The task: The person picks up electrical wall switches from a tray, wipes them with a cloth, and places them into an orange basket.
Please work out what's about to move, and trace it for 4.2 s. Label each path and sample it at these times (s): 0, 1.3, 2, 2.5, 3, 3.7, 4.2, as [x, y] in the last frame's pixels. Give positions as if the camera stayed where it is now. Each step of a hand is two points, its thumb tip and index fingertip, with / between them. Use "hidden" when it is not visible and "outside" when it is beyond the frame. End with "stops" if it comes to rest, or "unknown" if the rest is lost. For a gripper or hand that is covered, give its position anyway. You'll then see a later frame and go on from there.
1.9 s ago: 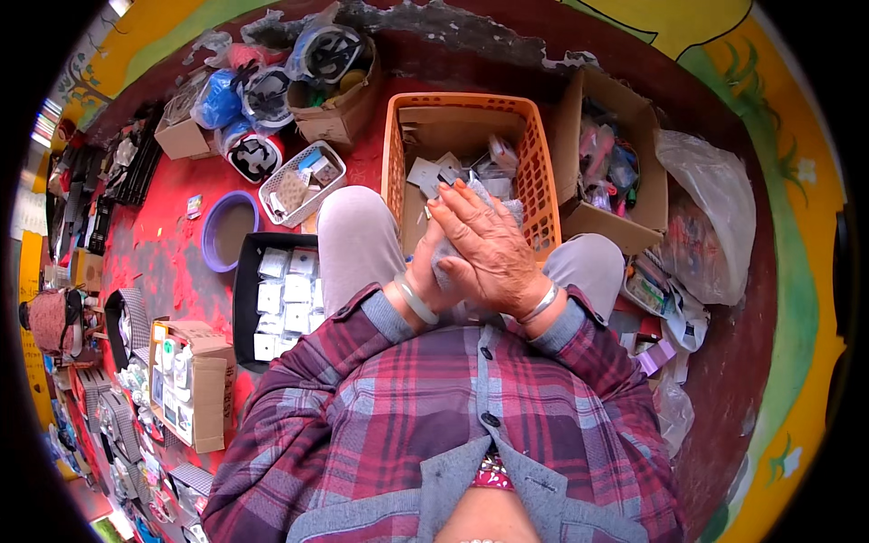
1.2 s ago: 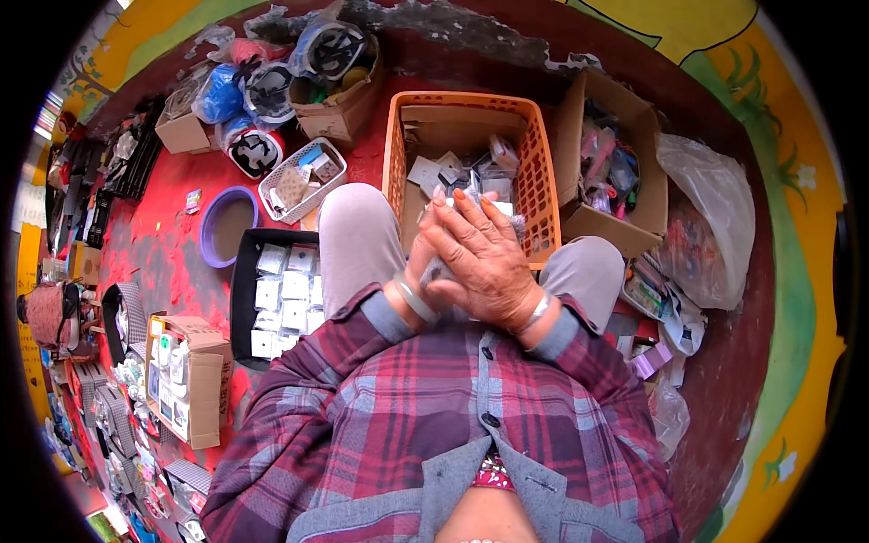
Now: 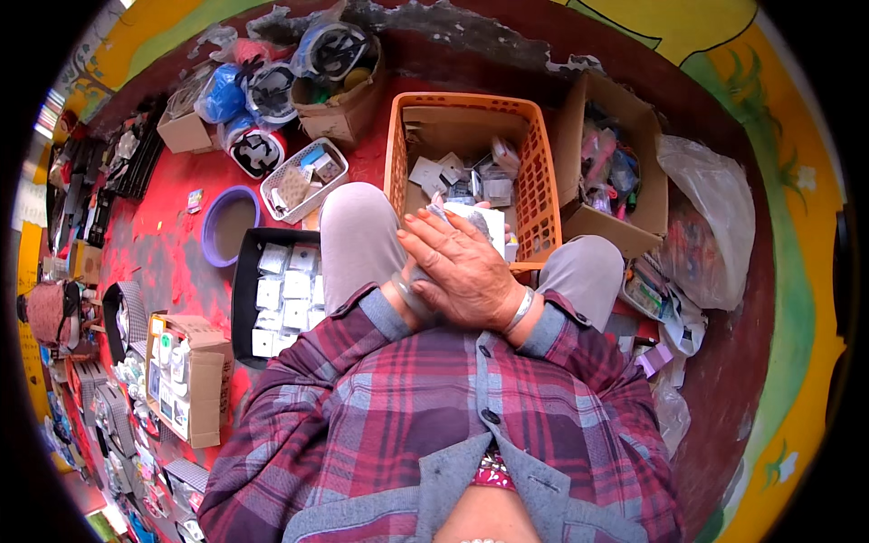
gray cloth: [468, 224] [510, 258] [487, 289] [440, 298] [446, 295] [450, 295] [511, 231]
white square wall switch: [489, 228] [428, 210] [399, 244] [254, 339] [294, 340] [296, 346] [266, 338]
left hand: [431, 201]/[476, 199] [382, 173]/[450, 163] [412, 233]/[423, 208] [252, 338]/[250, 336] [294, 344]/[275, 346] [305, 353]/[295, 342] [274, 313]/[268, 310]
right hand: [424, 280]/[410, 229] [517, 234]/[501, 228] [480, 242]/[463, 229] [426, 269]/[417, 271] [429, 269]/[425, 278] [433, 269]/[428, 279] [526, 192]/[505, 191]

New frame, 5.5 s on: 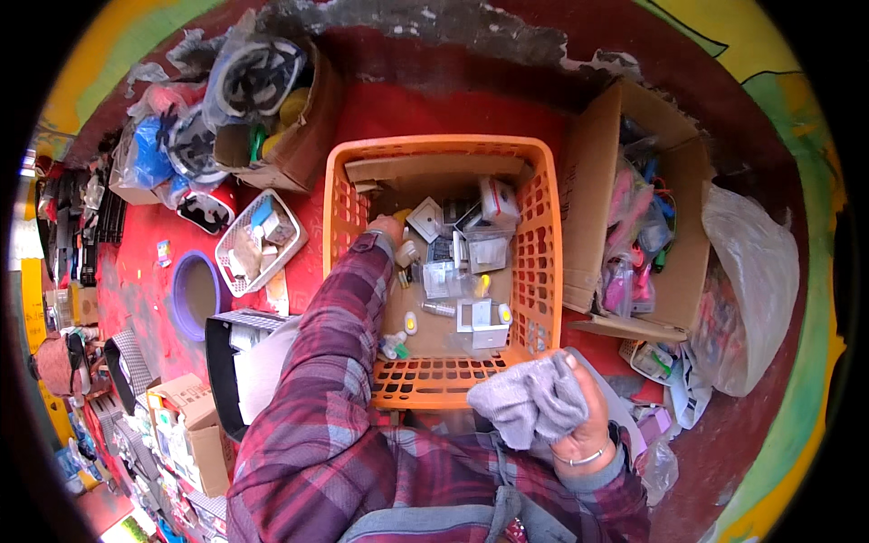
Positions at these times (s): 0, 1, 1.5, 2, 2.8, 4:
gray cloth: [530, 400] [548, 376] [444, 267] [574, 252] [544, 229] [514, 266]
white square wall switch: hidden [440, 273] [441, 276] [431, 240] [435, 253] [396, 231]
left hand: [394, 234]/[396, 228] [362, 236]/[458, 219] [402, 238]/[468, 234] [363, 208]/[440, 193] [355, 219]/[442, 206] [309, 200]/[376, 174]
right hand: [570, 358]/[540, 359] [478, 450]/[502, 367] [454, 240]/[464, 225] [619, 232]/[607, 185] [561, 201]/[573, 188] [556, 233]/[532, 201]

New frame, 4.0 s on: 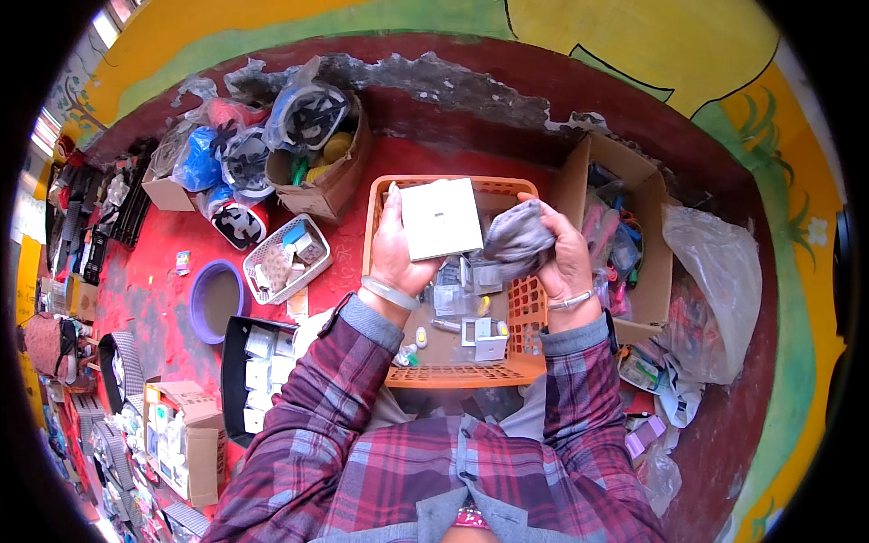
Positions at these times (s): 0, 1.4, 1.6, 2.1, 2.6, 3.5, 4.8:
gray cloth: [516, 239] [486, 225] [464, 247] [521, 240] [471, 230] [477, 252] [513, 263]
white square wall switch: [440, 219] [463, 253] [458, 265] [453, 241] [443, 235] [448, 216] [429, 213]
left hand: [392, 187]/[436, 175] [473, 269]/[483, 248] [474, 276]/[485, 255] [455, 247]/[464, 224] [406, 205]/[443, 199] [415, 213]/[446, 199] [390, 197]/[415, 184]
right hand: [540, 215]/[524, 198] [480, 238]/[479, 221] [469, 250]/[468, 228] [557, 204]/[529, 206] [462, 242]/[484, 204] [506, 221]/[487, 210] [545, 205]/[523, 206]

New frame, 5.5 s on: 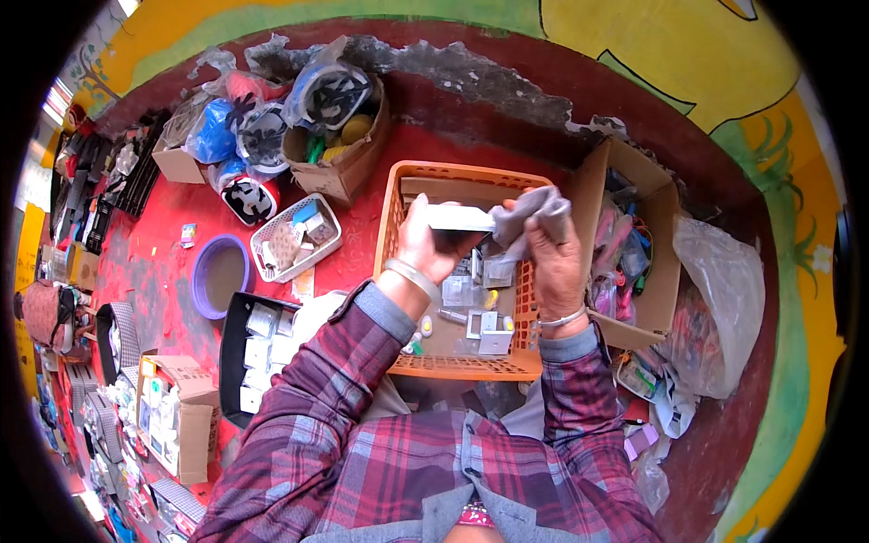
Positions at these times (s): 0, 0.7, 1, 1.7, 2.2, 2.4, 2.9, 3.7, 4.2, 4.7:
gray cloth: [530, 220] [456, 264] [474, 260] [529, 230] [517, 220] [551, 221] [469, 231] [550, 228] [532, 227] [474, 237]
white square wall switch: [459, 219] [459, 219] [459, 220] [475, 233] [478, 254] [471, 241] [474, 236] [480, 226] [495, 256] [462, 227]
left hand: [416, 194]/[456, 201] [439, 211]/[473, 222] [437, 190]/[476, 199] [429, 186]/[486, 193] [448, 202]/[492, 219] [435, 192]/[490, 202] [439, 199]/[472, 209] [450, 206]/[491, 218] [453, 206]/[502, 224] [416, 184]/[474, 191]
right hand: [528, 224]/[530, 195] [458, 266]/[446, 239] [474, 267]/[460, 242] [525, 262]/[524, 206] [517, 216]/[525, 203] [574, 201]/[566, 190] [447, 278]/[448, 224] [586, 230]/[561, 189] [556, 207]/[535, 202] [492, 248]/[493, 217]

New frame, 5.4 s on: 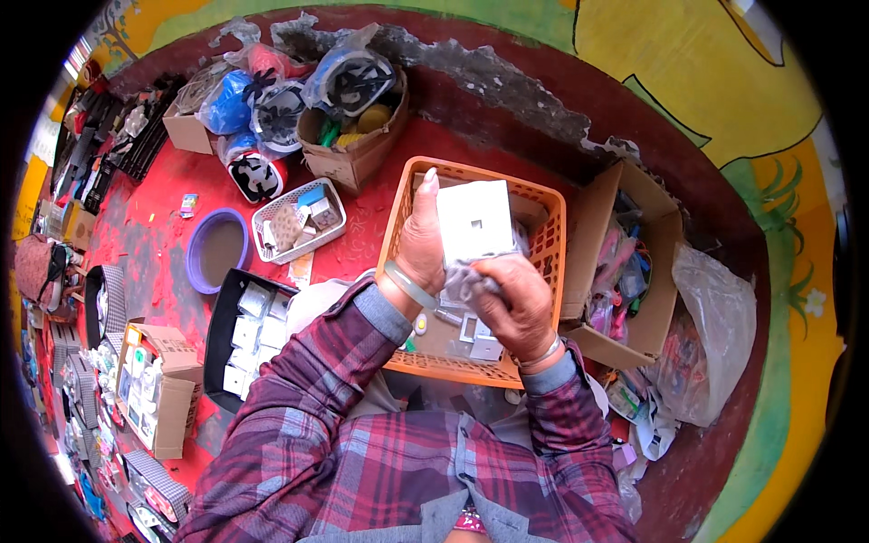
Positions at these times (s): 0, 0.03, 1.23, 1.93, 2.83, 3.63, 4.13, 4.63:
gray cloth: [472, 278] [479, 275] [481, 248] [487, 245] [545, 240] [523, 262] [537, 259] [529, 255]
white square wall switch: [475, 223] [476, 224] [476, 217] [478, 228] [465, 216] [487, 286] [528, 215] [500, 221]
left hand: [424, 173]/[487, 184] [423, 172]/[488, 184] [441, 196]/[490, 200] [455, 175]/[492, 206] [417, 174]/[468, 174] [504, 221]/[522, 247] [493, 216]/[508, 192] [504, 225]/[513, 212]
right hand: [481, 283]/[481, 262] [484, 281]/[487, 259] [479, 265]/[483, 243] [486, 263]/[481, 245] [586, 227]/[577, 208] [521, 263]/[520, 251] [566, 225]/[570, 218] [546, 233]/[556, 225]

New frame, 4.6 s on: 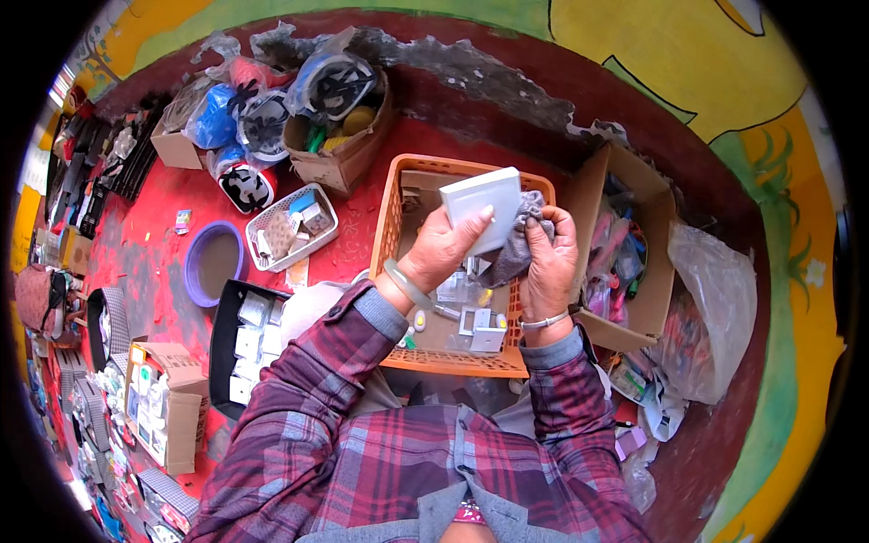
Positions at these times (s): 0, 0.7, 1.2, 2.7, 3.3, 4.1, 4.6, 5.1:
gray cloth: [516, 242] [494, 261] [553, 227] [535, 246] [487, 238] [484, 246] [527, 265] [506, 222]
white square wall switch: [483, 210] [489, 223] [493, 231] [459, 210] [474, 224] [476, 219] [472, 226] [472, 226]
left hand: [488, 214]/[497, 200] [510, 293]/[520, 276] [492, 232]/[502, 220] [419, 175]/[469, 173] [437, 186]/[492, 197] [443, 193]/[486, 199] [434, 183]/[483, 191] [438, 193]/[488, 198]
right hand: [532, 219]/[540, 210] [505, 264]/[501, 248] [561, 219]/[568, 204] [551, 211]/[554, 202] [492, 248]/[487, 228] [490, 248]/[483, 231] [548, 224]/[530, 210] [524, 213]/[518, 185]

